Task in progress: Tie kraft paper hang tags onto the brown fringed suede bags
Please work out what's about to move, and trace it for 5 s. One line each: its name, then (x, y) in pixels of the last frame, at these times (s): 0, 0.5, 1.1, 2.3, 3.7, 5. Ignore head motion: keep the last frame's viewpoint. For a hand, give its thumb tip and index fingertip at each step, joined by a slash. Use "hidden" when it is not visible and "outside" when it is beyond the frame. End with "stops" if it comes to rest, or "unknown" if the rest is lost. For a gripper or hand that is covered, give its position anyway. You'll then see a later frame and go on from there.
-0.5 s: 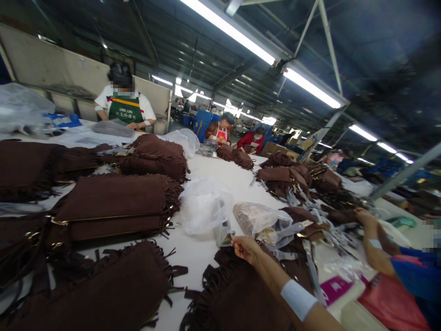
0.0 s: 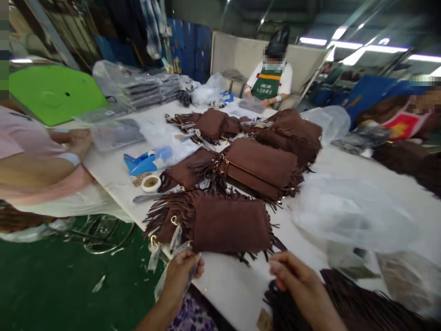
left hand: (202, 252)/(198, 258) (197, 258)/(198, 260) (196, 263)/(199, 267) (201, 262)/(203, 266) (205, 269)/(204, 271) (204, 267)/(204, 272)
right hand: (280, 264)/(276, 267) (203, 261)/(198, 269) (204, 264)/(199, 265) (212, 263)/(210, 263) (211, 271)/(207, 276) (206, 270)/(206, 273)

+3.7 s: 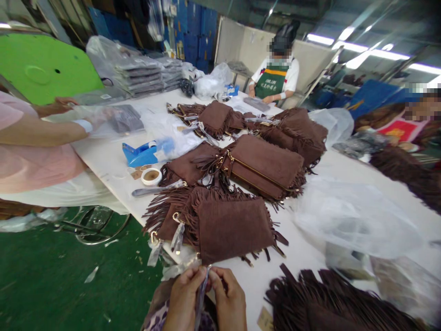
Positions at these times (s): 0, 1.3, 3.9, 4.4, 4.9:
brown fringed suede bag: (233, 228) (236, 228) (232, 217) stops
kraft paper hang tag: hidden hidden hidden outside (308, 286)
right hand: (214, 272)/(209, 277) (209, 271)/(208, 274) outside outside (324, 289)/(317, 289)

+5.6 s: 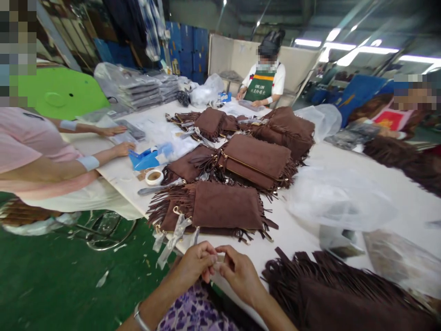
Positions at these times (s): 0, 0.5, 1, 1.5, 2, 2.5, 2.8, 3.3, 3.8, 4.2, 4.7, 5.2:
kraft paper hang tag: (220, 260) hidden hidden hidden hidden hidden hidden hidden hidden (202, 232) (201, 234) (195, 237)
left hand: (216, 256)/(215, 258) (181, 236)/(184, 236) (180, 230)/(185, 232) (187, 224)/(192, 231) (185, 233)/(190, 223) (183, 221)/(190, 226) (185, 219)/(192, 228) (179, 222)/(182, 228) (174, 216)/(179, 220) (182, 219)/(183, 219) (184, 217)/(186, 224) (183, 219)/(185, 222)
right hand: (221, 267)/(216, 254) (211, 243)/(212, 248) (200, 218)/(200, 222) (200, 224)/(197, 228) (197, 225)/(194, 228) (196, 223)/(193, 228) (196, 223)/(193, 227) (197, 222)/(191, 224) (191, 219)/(184, 222) (188, 214)/(187, 219) (192, 213)/(189, 218) (200, 225)/(200, 222)

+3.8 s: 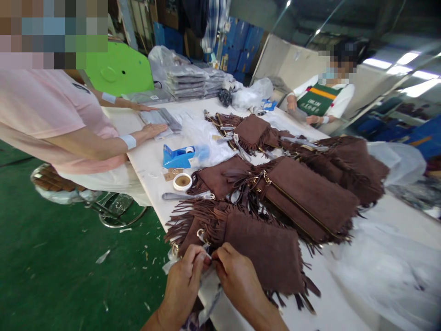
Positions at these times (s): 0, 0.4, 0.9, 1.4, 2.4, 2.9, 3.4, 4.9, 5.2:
brown fringed suede bag: (263, 249) (264, 248) (263, 249) (260, 248) (259, 252) (257, 250) (250, 245) (308, 191) (308, 191)
kraft paper hang tag: hidden (233, 288) (232, 291) (224, 291) (205, 288) (176, 283) (193, 287) hidden hidden
brown fringed suede bag: hidden hidden hidden hidden hidden hidden hidden (267, 258) (255, 250)
left hand: (204, 254)/(207, 258) (212, 261)/(211, 257) (215, 259)/(215, 267) (215, 264)/(216, 269) (208, 297)/(205, 300) (173, 285)/(169, 296) (172, 277)/(171, 267) (230, 272)/(226, 254) (211, 251)/(214, 240)
right hand: (221, 262)/(213, 263) (221, 256)/(217, 260) (225, 256)/(219, 260) (233, 278)/(232, 270) (205, 317)/(199, 300) (236, 298)/(237, 280) (271, 292)/(270, 300) unknown

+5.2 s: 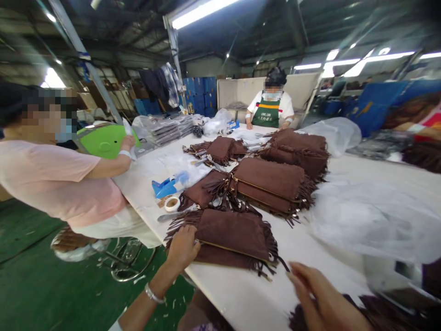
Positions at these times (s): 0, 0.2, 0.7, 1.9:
left hand: (196, 242)/(198, 234) (198, 250)/(198, 243) (192, 261)/(193, 263) (196, 242)/(197, 253)
right hand: (273, 274)/(270, 258) (232, 258)/(225, 239) (228, 258)/(221, 250) (237, 245)/(229, 240)

